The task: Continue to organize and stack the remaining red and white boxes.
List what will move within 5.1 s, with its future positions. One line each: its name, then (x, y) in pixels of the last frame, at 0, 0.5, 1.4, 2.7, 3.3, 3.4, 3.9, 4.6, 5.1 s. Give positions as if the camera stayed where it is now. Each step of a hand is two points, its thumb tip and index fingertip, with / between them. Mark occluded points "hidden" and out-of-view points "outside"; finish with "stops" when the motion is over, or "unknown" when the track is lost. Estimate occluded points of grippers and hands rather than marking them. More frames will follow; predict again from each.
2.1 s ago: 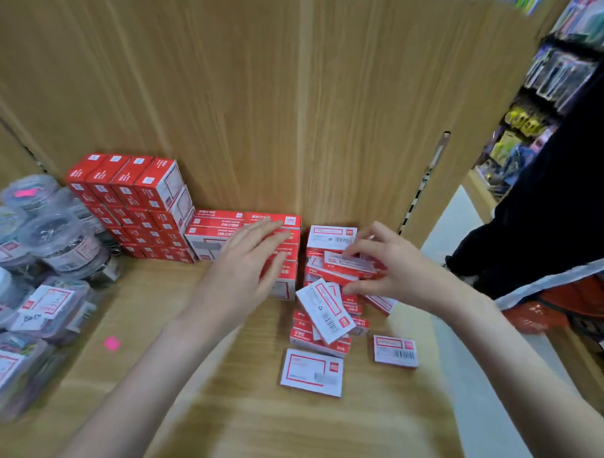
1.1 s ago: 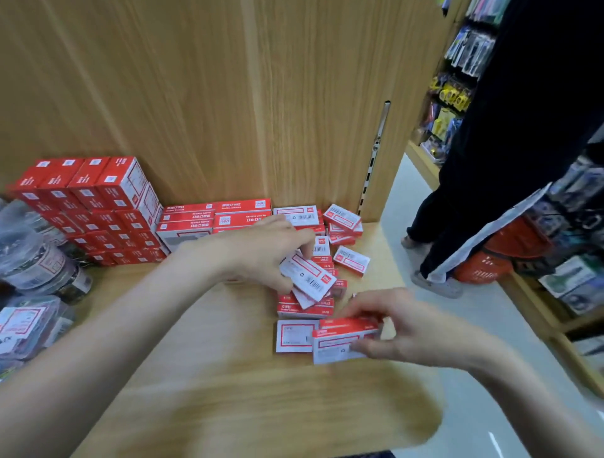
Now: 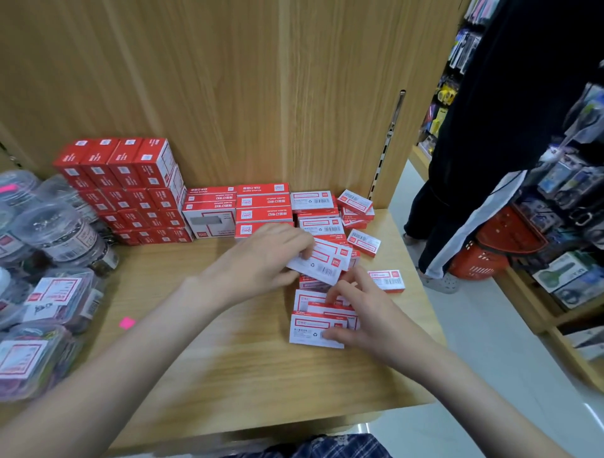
bunch of red and white staple boxes: (319, 328) (346, 296) hidden hidden hidden hidden hidden hidden hidden
red and white staple box: (315, 262) (306, 307) (321, 315) hidden hidden hidden hidden hidden hidden
red and white staple box: (341, 253) (341, 253) (339, 288) (331, 328) stops
left hand: (295, 269)/(302, 256) (297, 324)/(297, 287) (307, 317)/(312, 281) (335, 268)/(319, 238) (342, 310)/(318, 254) (342, 311)/(317, 255) (342, 308)/(319, 252) (348, 307)/(315, 250) (350, 303)/(317, 246)
right hand: (318, 327)/(322, 299) (332, 307)/(349, 266) (342, 297)/(364, 286) (341, 230)/(330, 223) (347, 248)/(330, 234) (345, 248)/(329, 231) (346, 240)/(335, 227) (340, 224)/(320, 192) (345, 235)/(330, 214)

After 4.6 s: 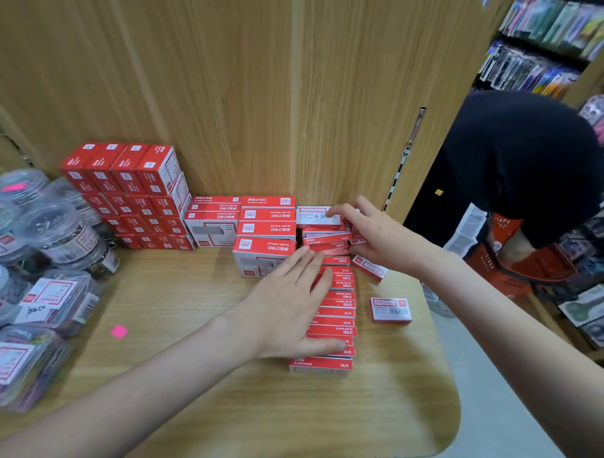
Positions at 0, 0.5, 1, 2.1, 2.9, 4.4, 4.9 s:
red and white staple box: (318, 215) (318, 215) (318, 215) (362, 235) (322, 378) (328, 355) (328, 355)
row of red staple boxes: (334, 308) (331, 298) (331, 298) (331, 298) (331, 298) (329, 286) (323, 281)
left hand: (346, 338)/(318, 271) (349, 334)/(320, 266) (346, 332)/(321, 265) (315, 314)/(316, 289) (304, 397)/(306, 324) (323, 308)/(309, 276) (304, 261)/(288, 236)
right hand: (347, 244)/(327, 209) (351, 256)/(337, 233) (347, 249)/(334, 228) (375, 231)/(366, 220) (335, 388)/(339, 341) (341, 290)/(334, 258) (337, 266)/(337, 225)

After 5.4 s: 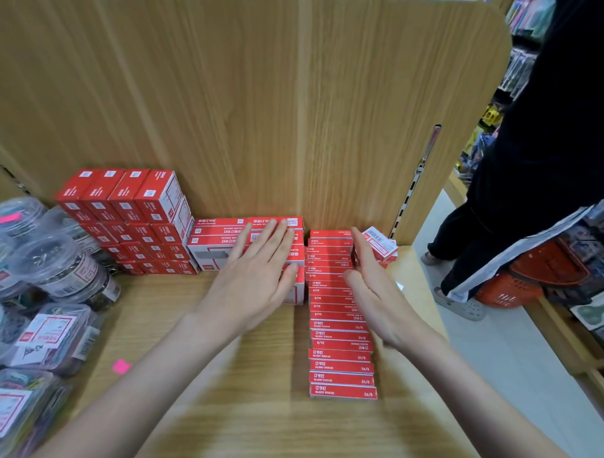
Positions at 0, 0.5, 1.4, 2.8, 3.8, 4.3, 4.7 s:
left hand: (298, 259)/(286, 231) (294, 260)/(284, 234) (292, 260)/(290, 219) (284, 286)/(292, 252) (302, 374)/(308, 314) (325, 435)/(306, 326) (324, 407)/(305, 320)
right hand: (343, 266)/(340, 226) (324, 255)/(325, 223) (341, 277)/(340, 237) (372, 320)/(366, 261) (352, 326)/(351, 278) (307, 408)/(350, 298) (311, 399)/(349, 296)

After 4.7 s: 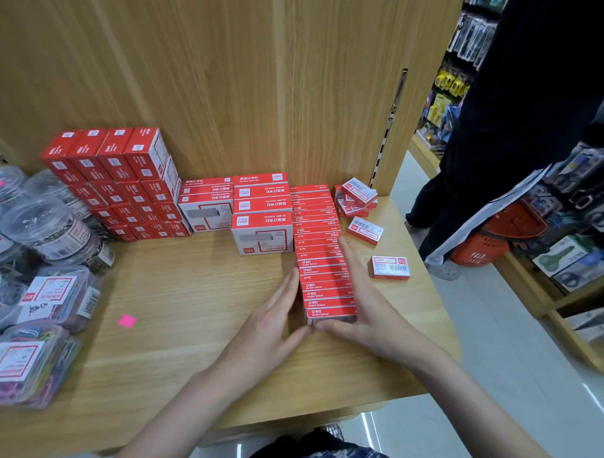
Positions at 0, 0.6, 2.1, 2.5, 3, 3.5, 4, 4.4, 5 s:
small red and white box: (365, 230) (365, 230) (365, 230) (365, 230) (365, 230) (357, 217) (356, 219) (351, 206) hidden
bunch of small red and white boxes: (359, 193) (359, 193) (357, 215) (370, 201) (369, 235) (360, 231) (359, 231) (354, 216) (352, 216)
left hand: (321, 328)/(298, 260) (304, 329)/(293, 262) (326, 214)/(313, 221) (325, 213)/(317, 223) stops
right hand: (309, 321)/(336, 231) (316, 327)/(333, 240) (355, 222)/(355, 199) (361, 211)/(362, 192) (361, 246)/(361, 219) (352, 246)/(349, 206) (353, 248)/(349, 211) (344, 230)/(346, 197) (348, 227)/(353, 180)

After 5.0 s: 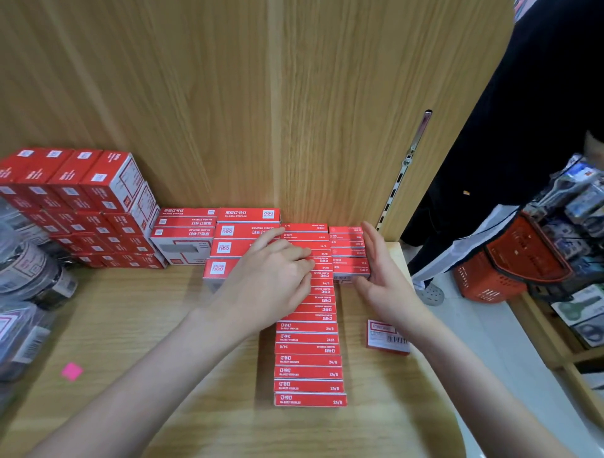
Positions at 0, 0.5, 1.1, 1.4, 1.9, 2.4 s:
small red and white box: (388, 336) (388, 336) (370, 310) (352, 280) stops
left hand: (312, 268)/(307, 268) (311, 268)/(305, 272) (318, 324)/(300, 286) (316, 322)/(303, 285) (315, 321)/(303, 286) (326, 296)/(313, 276)
right hand: (346, 278)/(357, 224) (361, 271)/(365, 224) (362, 317)/(375, 306) (352, 288)/(365, 269) (343, 285)/(355, 259) (346, 287)/(357, 258)

